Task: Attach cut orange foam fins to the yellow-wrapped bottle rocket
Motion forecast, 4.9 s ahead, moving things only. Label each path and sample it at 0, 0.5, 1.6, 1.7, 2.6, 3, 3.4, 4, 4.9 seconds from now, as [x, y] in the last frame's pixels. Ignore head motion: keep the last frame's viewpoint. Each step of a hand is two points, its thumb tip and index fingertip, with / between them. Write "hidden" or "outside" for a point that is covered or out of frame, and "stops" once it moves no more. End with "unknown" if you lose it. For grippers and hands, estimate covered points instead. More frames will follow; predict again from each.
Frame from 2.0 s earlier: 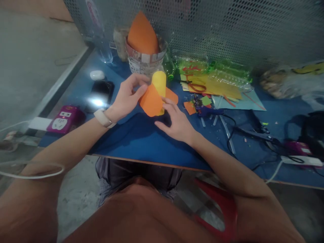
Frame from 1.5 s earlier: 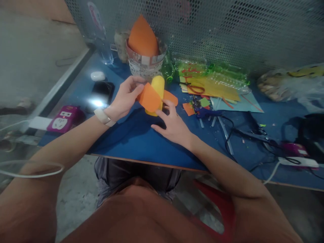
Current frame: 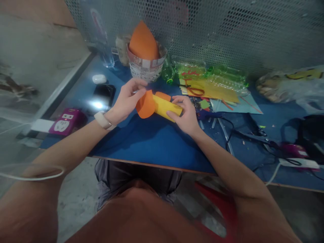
yellow-wrapped bottle rocket: [163, 107] [162, 104] [159, 104] [155, 100] [156, 97] [156, 95] [156, 96] [162, 82] [160, 86]
orange foam fin: [145, 105] [148, 123] [148, 123] [148, 123] [148, 123] [148, 123] [148, 123] [169, 115] [174, 117]
blue and green hot glue gun: [202, 113] [202, 113] [202, 113] [202, 113] [201, 110] [191, 93] [180, 102] stops
left hand: [148, 89]/[147, 88] [149, 99]/[150, 100] [148, 109]/[151, 95] [147, 106]/[146, 93] [143, 105]/[145, 91] [144, 104]/[144, 92] [148, 105]/[145, 94] [154, 97]/[151, 89] [153, 100]/[150, 91]
right hand: [167, 112]/[173, 104] [165, 113]/[171, 103] [166, 113]/[170, 99] [175, 107]/[178, 96] [208, 117]/[201, 110] [185, 102]/[188, 93] [177, 105]/[174, 112] [180, 106]/[177, 117] [177, 107]/[173, 117]

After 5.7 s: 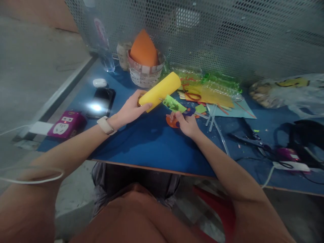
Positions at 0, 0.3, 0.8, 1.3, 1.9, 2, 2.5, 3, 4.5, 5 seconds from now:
blue and green hot glue gun: [178, 107] [178, 106] [178, 106] [180, 104] [179, 105] [180, 104] [182, 102] [182, 102] [198, 112] [205, 117]
left hand: [152, 105]/[149, 96] [152, 103]/[149, 97] [152, 103]/[150, 97] [152, 103]/[150, 97] [151, 103]/[150, 97] [151, 103]/[150, 97] [151, 103]/[149, 97] [151, 103]/[149, 96] [150, 106]/[148, 93] [153, 111]/[146, 83]
right hand: [176, 110]/[173, 123] [175, 110]/[173, 123] [175, 110]/[174, 122] [178, 107]/[176, 121] [176, 108]/[176, 122] [177, 107]/[176, 121] [179, 106]/[178, 120] [179, 106]/[178, 120] [188, 115]/[190, 111] [177, 125]/[181, 119]

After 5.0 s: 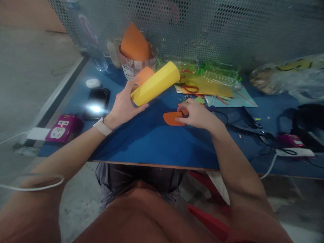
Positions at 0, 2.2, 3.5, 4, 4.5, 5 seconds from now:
yellow-wrapped bottle rocket: [155, 84] [165, 83] [170, 95] [171, 95] [169, 90] [169, 91]
left hand: [149, 107]/[140, 80] [154, 110]/[146, 77] [153, 118]/[151, 85] [153, 119]/[152, 86] [152, 114]/[149, 82] [152, 114]/[150, 84]
right hand: [175, 120]/[179, 114] [164, 111]/[171, 110] [165, 111]/[166, 113] [165, 112]/[168, 115] [169, 106]/[169, 109] [169, 107]/[168, 109]

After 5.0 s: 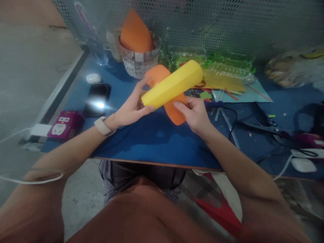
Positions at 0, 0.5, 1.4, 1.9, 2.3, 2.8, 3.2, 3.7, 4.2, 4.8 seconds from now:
orange foam fin: [176, 111] [176, 111] [177, 110] [183, 102] [167, 76] [183, 93] [184, 94] [183, 99] stops
left hand: [153, 110]/[152, 77] [154, 110]/[151, 78] [154, 110]/[152, 77] [149, 97]/[156, 87] [151, 94]/[158, 90] [151, 99]/[158, 87] [151, 99]/[158, 87] [152, 96]/[161, 91] stops
right hand: [171, 102]/[170, 105] [171, 101]/[171, 105] [175, 96]/[174, 103] [170, 114]/[170, 101] [169, 112]/[164, 96] [166, 113]/[162, 101] [166, 112]/[163, 101] [168, 112]/[167, 104] [170, 109]/[170, 97] [171, 108]/[175, 91]

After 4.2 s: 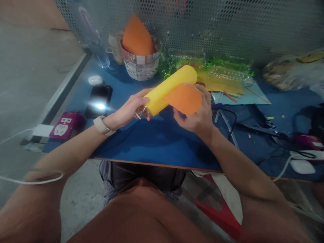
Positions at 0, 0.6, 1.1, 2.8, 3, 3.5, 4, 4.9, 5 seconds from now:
orange foam fin: [184, 99] [185, 99] [184, 99] [178, 113] stops
left hand: [152, 97]/[161, 93] [152, 98]/[160, 92] [151, 99]/[159, 89] [158, 113]/[146, 74] [158, 114]/[149, 75] [157, 114]/[151, 77] [157, 115]/[152, 81] [159, 114]/[152, 99] [159, 113]/[152, 99]
right hand: [171, 111]/[170, 99] [172, 110]/[175, 93] [175, 106]/[181, 85] [175, 104]/[177, 108] [174, 104]/[177, 109] [173, 105]/[174, 109] [172, 106]/[174, 110] [172, 105]/[180, 114] [172, 105]/[181, 112]

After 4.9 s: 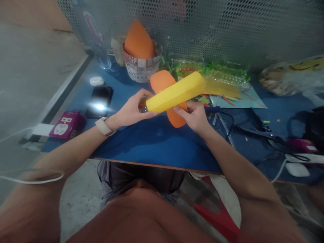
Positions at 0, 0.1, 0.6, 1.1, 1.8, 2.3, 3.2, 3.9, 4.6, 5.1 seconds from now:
yellow-wrapped bottle rocket: [175, 93] [175, 93] [173, 92] [159, 86] [158, 92] [155, 93] stops
orange foam fin: [177, 115] [177, 116] [178, 113] [166, 104] [163, 109] stops
left hand: [159, 115]/[152, 100] [159, 115]/[152, 101] [158, 113]/[151, 100] [150, 106]/[141, 96] [154, 109]/[157, 104] [162, 127]/[166, 125] [157, 130]/[158, 131] [156, 128]/[157, 129] [162, 129]/[161, 128] [162, 129]/[163, 127]
right hand: [171, 107]/[179, 116] [172, 107]/[180, 115] [186, 94]/[185, 103] [192, 98]/[186, 99] [168, 116]/[172, 115] [160, 129]/[165, 126] [157, 131]/[162, 129] [158, 128]/[164, 126] [161, 129]/[164, 128] [163, 129]/[165, 128]

